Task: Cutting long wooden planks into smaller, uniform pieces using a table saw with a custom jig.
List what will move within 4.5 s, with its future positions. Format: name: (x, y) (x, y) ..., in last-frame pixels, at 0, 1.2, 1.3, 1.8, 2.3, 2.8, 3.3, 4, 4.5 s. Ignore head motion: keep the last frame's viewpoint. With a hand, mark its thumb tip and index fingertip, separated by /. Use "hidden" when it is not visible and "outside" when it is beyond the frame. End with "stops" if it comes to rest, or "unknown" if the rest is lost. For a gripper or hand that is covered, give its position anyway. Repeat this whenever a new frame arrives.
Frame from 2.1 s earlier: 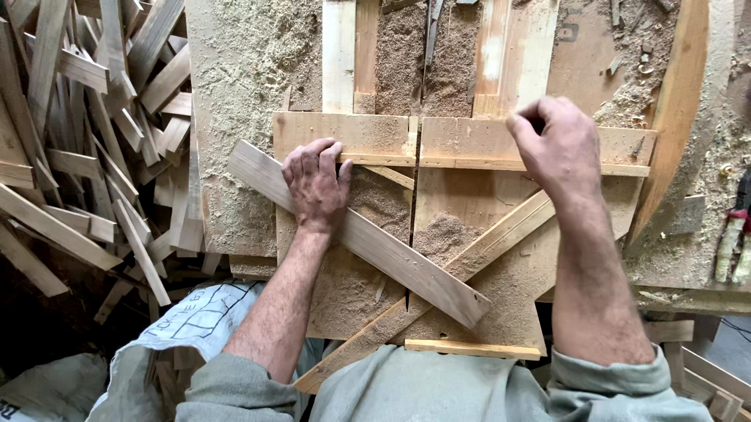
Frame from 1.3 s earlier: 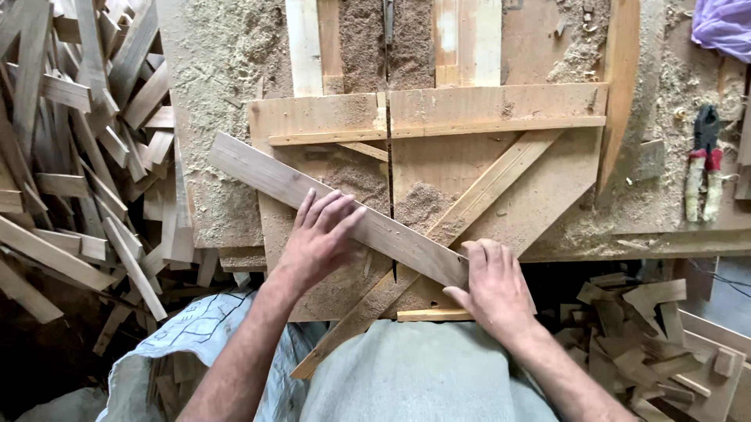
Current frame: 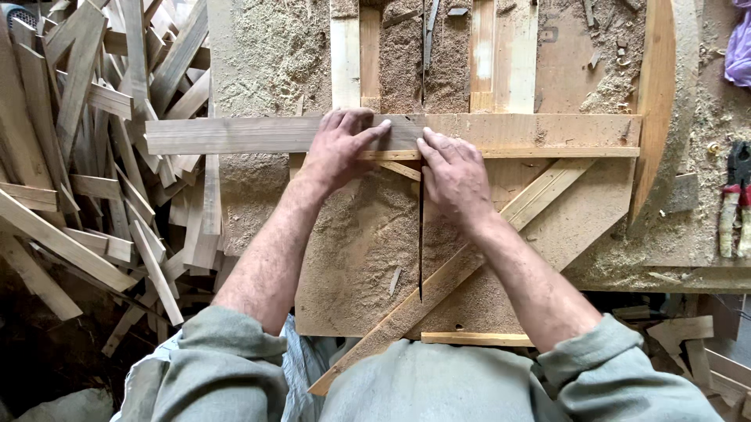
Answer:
wooden crosscut sled jig: (448, 218) (454, 174) (453, 212) (449, 245) stops
smooth grey-brown plank: (285, 134) (286, 85) (289, 126) (287, 159) (282, 161) (440, 255) (561, 197) (568, 241) (613, 225)
left hand: (369, 172)/(387, 129) (367, 120)/(390, 79) (371, 161)/(391, 118) (377, 190)/(387, 151) (366, 161)/(373, 125) (522, 344)/(522, 354) (543, 260)/(539, 212) (575, 282)/(584, 255) (615, 268)/(636, 248)
right hand: (425, 166)/(418, 143) (491, 109)/(497, 100) (490, 146)/(493, 141) (487, 179)/(487, 170) (481, 167)/(485, 156) (524, 344)/(464, 253) (587, 295)/(588, 215) (636, 363)/(626, 280) (649, 365)/(665, 288)

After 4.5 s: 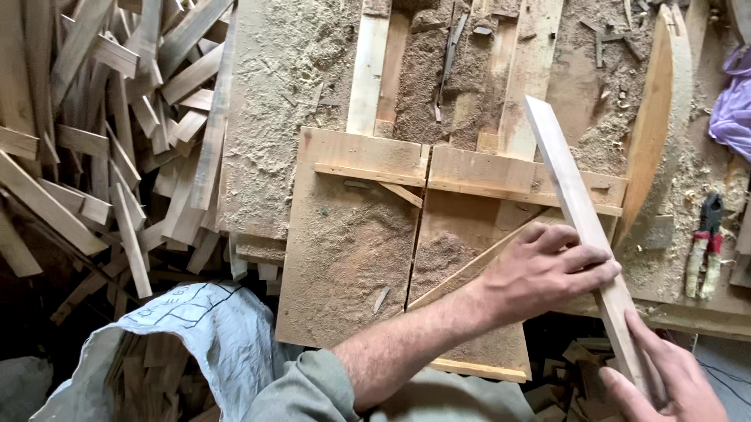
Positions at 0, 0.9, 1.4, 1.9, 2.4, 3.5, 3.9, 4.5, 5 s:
wooden crosscut sled jig: (441, 252) (441, 252) (441, 252) (441, 252) (441, 252) (456, 139) (443, 224) (446, 234) (446, 234)
smooth grey-brown plank: (593, 246) (380, 146) (396, 154) (396, 154) (394, 157) (414, 41) (344, 123) (438, 147) (447, 147)
short light brown wood piece: hidden hidden hidden hidden hidden hidden (466, 153) (386, 258) (386, 258)
left hand: (591, 283)/(613, 266) (395, 141)/(396, 132) (387, 159)/(395, 134) (396, 162)/(402, 137) (362, 189)/(382, 150) (381, 79)/(399, 32) (361, 165)/(385, 124) (443, 177)/(453, 155) (429, 185)/(440, 145)
right hand: (607, 379)/(630, 310) (503, 165)/(517, 152) (520, 174)/(528, 159) (468, 195)/(480, 147) (457, 213)/(476, 182) (494, 78)/(498, 34) (489, 145)/(494, 128) (479, 266)/(474, 251) (472, 180)/(480, 136)

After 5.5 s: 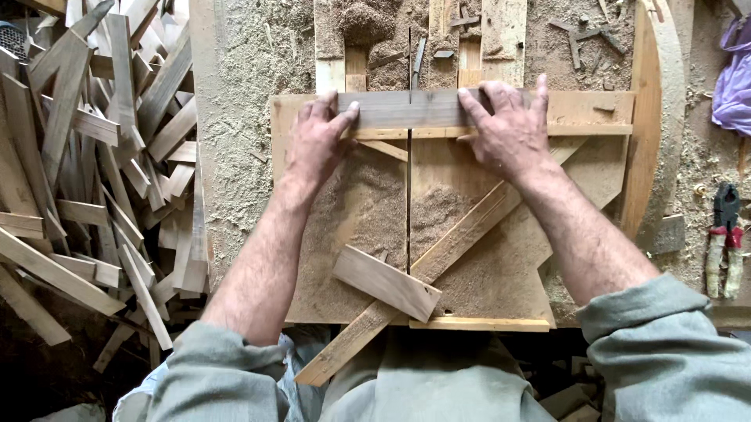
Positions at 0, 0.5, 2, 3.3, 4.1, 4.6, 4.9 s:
wooden crosscut sled jig: (438, 199) (439, 230) (438, 252) stops
smooth grey-brown plank: (422, 109) (460, 138) (372, 350) outside hidden hidden hidden
left hand: (351, 142)/(356, 110) (364, 156)/(353, 117) (355, 382)/(350, 343) outside (411, 404)/(418, 379) (450, 377)/(452, 354) (479, 373)/(482, 358)
right hand: (472, 133)/(463, 92) (468, 141)/(470, 111) outside outside (721, 335)/(729, 317) outside outside

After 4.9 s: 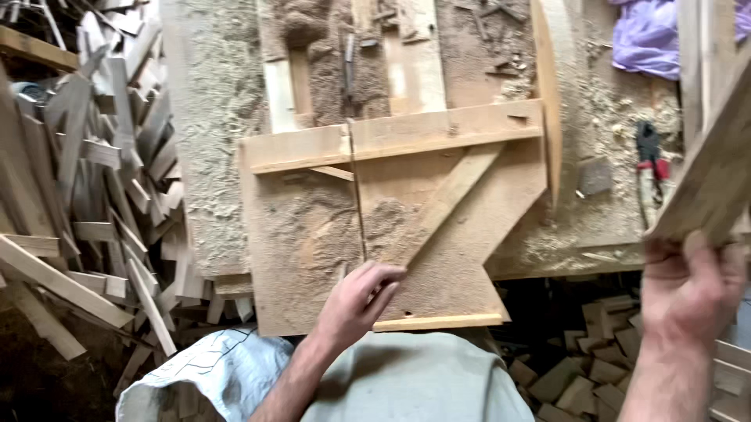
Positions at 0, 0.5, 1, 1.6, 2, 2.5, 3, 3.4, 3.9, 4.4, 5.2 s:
wooden crosscut sled jig: (387, 211) (387, 211) (387, 211) (387, 214) (382, 176) (380, 182) (379, 226) (378, 222) (378, 222) (376, 180) (383, 229)
dark weathered plank: (713, 158) (236, 171) (224, 141) (237, 142) (236, 99) (240, 112) (255, 157) (333, 148) (337, 147) (333, 99) (294, 154)
left hand: (396, 283)/(400, 273) (216, 187)/(220, 188) (220, 164)/(206, 169) (321, 178)/(326, 138) (319, 144)/(323, 99) (321, 150)/(326, 107) (340, 177)/(339, 146) (415, 165)/(416, 137) (381, 174)/(377, 140) (303, 148)/(303, 108) (307, 184)/(307, 152)
right hand: (686, 234)/(712, 205) (372, 168)/(385, 155) (350, 163)/(344, 141) (408, 160)/(408, 141) (415, 121)/(416, 109) (410, 123)/(416, 119) (414, 137)/(418, 109) (489, 185)/(489, 161) (411, 167)/(397, 121) (412, 122)/(397, 90) (406, 138)/(410, 128)

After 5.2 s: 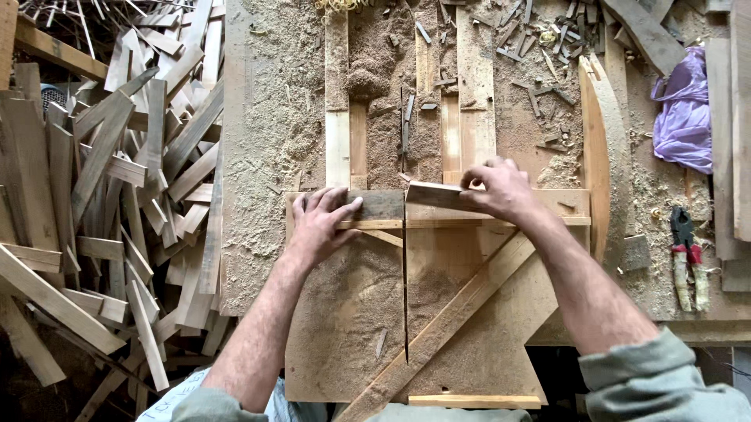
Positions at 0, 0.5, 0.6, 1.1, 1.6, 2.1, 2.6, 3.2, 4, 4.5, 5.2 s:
wooden crosscut sled jig: (432, 287) (431, 284) (431, 284) (431, 284) (431, 218) (432, 269) (429, 283) stops
dark weathered plank: (356, 206) (441, 199) (446, 198) (446, 200) (444, 137) (449, 186) (437, 350) (419, 342) stops
short weathered wood piece: (452, 197) (396, 335) stops
pale grooved plank: outside outside outside outside outside outside outside outside (551, 200) (273, 224) (277, 215)
left hand: (356, 233)/(361, 201) (442, 221)/(444, 202) (450, 221)/(452, 203) (375, 233)/(369, 205) (350, 165)/(343, 160) (357, 209)/(346, 207) (429, 174)/(414, 179) (407, 334)/(405, 345) (447, 292)/(449, 259) (268, 221)/(261, 221) (336, 213)/(325, 193)
right hand: (460, 198)/(463, 189) (480, 297)/(479, 284) (491, 278)/(490, 264) (443, 223)/(437, 190) (447, 158)/(436, 127) (446, 189)/(443, 163) (442, 333)/(443, 334) (714, 225)/outside (593, 339)/(578, 292) (410, 219)/(419, 202) (398, 234)/(399, 210)

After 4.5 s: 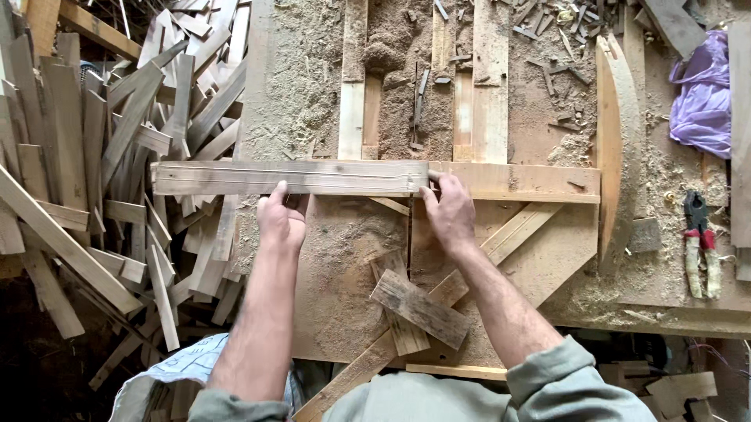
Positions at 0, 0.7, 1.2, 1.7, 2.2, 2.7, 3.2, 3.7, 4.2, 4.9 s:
wooden crosscut sled jig: (437, 258) (437, 258) (437, 254) (438, 202) (439, 231) (436, 252) (436, 252) (436, 252) (436, 252) (432, 231)
pale grooved plank: (290, 178) (294, 171) (300, 166) (303, 111) (301, 145) (298, 166) (304, 168) (321, 166) (387, 171) (386, 147)
left hand: (284, 187)/(278, 188) (349, 183)/(339, 163) (375, 209)/(386, 176) (376, 159)/(386, 127) (375, 185)/(387, 151) (376, 207)/(384, 175) (385, 202)/(390, 176) (389, 197)/(396, 174) (459, 196)/(461, 179) (363, 190)/(378, 153)
right hand: (420, 193)/(430, 176) (408, 208)/(410, 184) (481, 208)/(484, 193) (492, 155)/(493, 144) (481, 168)/(488, 170) (426, 190)/(427, 177) (425, 180)/(429, 157) (587, 111)/(588, 100) (572, 184)/(578, 172) (458, 175)/(451, 147)

